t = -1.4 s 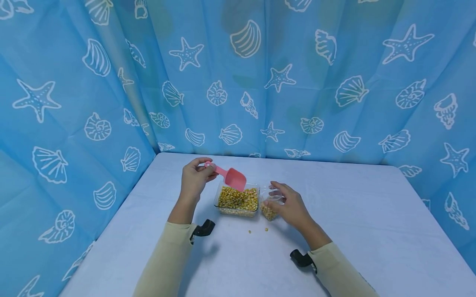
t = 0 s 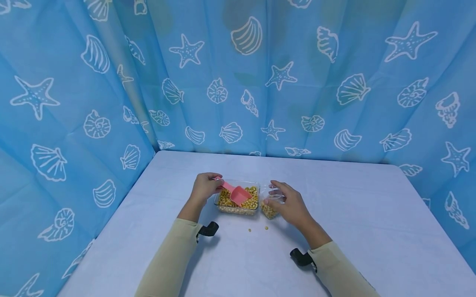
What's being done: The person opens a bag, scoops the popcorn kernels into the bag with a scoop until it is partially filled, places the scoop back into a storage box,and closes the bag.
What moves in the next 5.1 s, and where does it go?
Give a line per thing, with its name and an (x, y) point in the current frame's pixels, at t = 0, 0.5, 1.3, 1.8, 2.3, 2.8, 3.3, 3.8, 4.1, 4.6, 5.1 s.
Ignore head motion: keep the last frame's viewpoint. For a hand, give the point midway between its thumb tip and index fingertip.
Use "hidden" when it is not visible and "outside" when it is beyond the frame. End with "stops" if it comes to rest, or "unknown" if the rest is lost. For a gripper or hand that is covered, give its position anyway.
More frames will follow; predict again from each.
pink plastic scoop: (238, 194) (238, 193) (236, 186) (240, 180) (246, 178) (250, 180) stops
left hand: (227, 177) (225, 177) (222, 175) (222, 172) (226, 167) (230, 168) (232, 168) stops

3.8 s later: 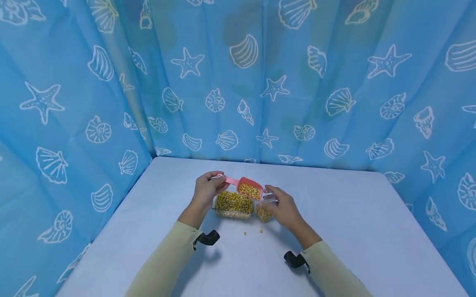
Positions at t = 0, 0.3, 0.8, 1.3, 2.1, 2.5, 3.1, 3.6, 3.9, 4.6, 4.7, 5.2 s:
pink plastic scoop: (247, 186) (247, 187) (247, 186) (248, 186) (249, 185) (249, 184) (251, 183) (243, 180) (229, 182) (220, 187) (222, 189) (227, 193)
left hand: (229, 174) (229, 174) (229, 173) (231, 172) (232, 171) (233, 170) (235, 168) (226, 166) (213, 169) (209, 173) (211, 174) (214, 179)

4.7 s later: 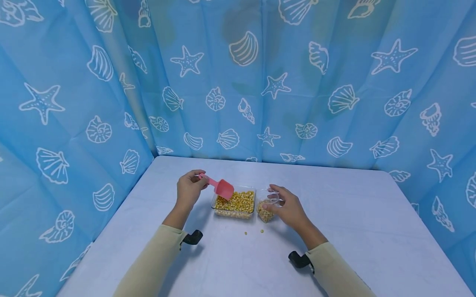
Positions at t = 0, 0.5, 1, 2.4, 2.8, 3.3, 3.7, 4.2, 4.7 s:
pink plastic scoop: (222, 188) (228, 192) (233, 194) (232, 197) (232, 193) (235, 187) (242, 182) (247, 184) (249, 185)
left hand: (211, 173) (215, 178) (221, 180) (217, 185) (216, 185) (217, 179) (223, 172) (229, 172) (231, 171)

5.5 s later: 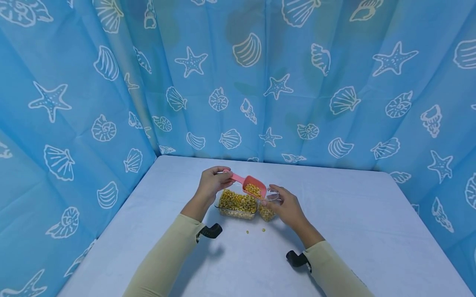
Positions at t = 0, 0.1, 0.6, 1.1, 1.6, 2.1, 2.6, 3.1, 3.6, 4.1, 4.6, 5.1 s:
pink plastic scoop: (251, 185) (251, 185) (252, 185) (253, 185) (253, 184) (254, 184) (255, 182) (239, 185) (225, 193) (228, 197) stops
left hand: (235, 170) (235, 170) (236, 170) (237, 169) (237, 168) (239, 166) (238, 164) (222, 169) (215, 172) (219, 177) (221, 181) (219, 184)

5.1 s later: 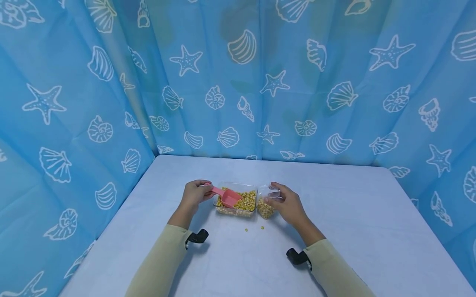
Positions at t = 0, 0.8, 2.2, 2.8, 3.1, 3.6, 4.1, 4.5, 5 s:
pink plastic scoop: (229, 197) (229, 196) (229, 193) (227, 190) (228, 188) (233, 184) (238, 181) (242, 181) (245, 182)
left hand: (217, 183) (215, 183) (215, 181) (212, 179) (212, 177) (216, 173) (220, 171) (224, 170) (228, 169)

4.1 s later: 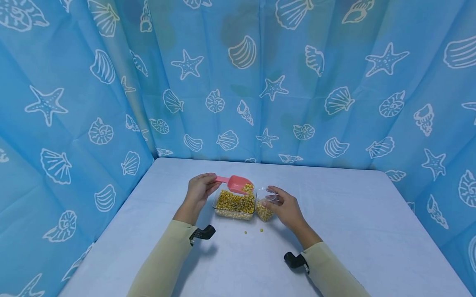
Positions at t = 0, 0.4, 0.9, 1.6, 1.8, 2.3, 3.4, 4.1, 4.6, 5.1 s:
pink plastic scoop: (237, 183) (241, 184) (244, 185) (246, 185) (246, 185) (246, 184) (248, 184) (250, 185) (236, 182) (225, 188)
left hand: (219, 173) (224, 172) (228, 171) (230, 170) (230, 169) (231, 169) (233, 167) (235, 166) (221, 166) (215, 170)

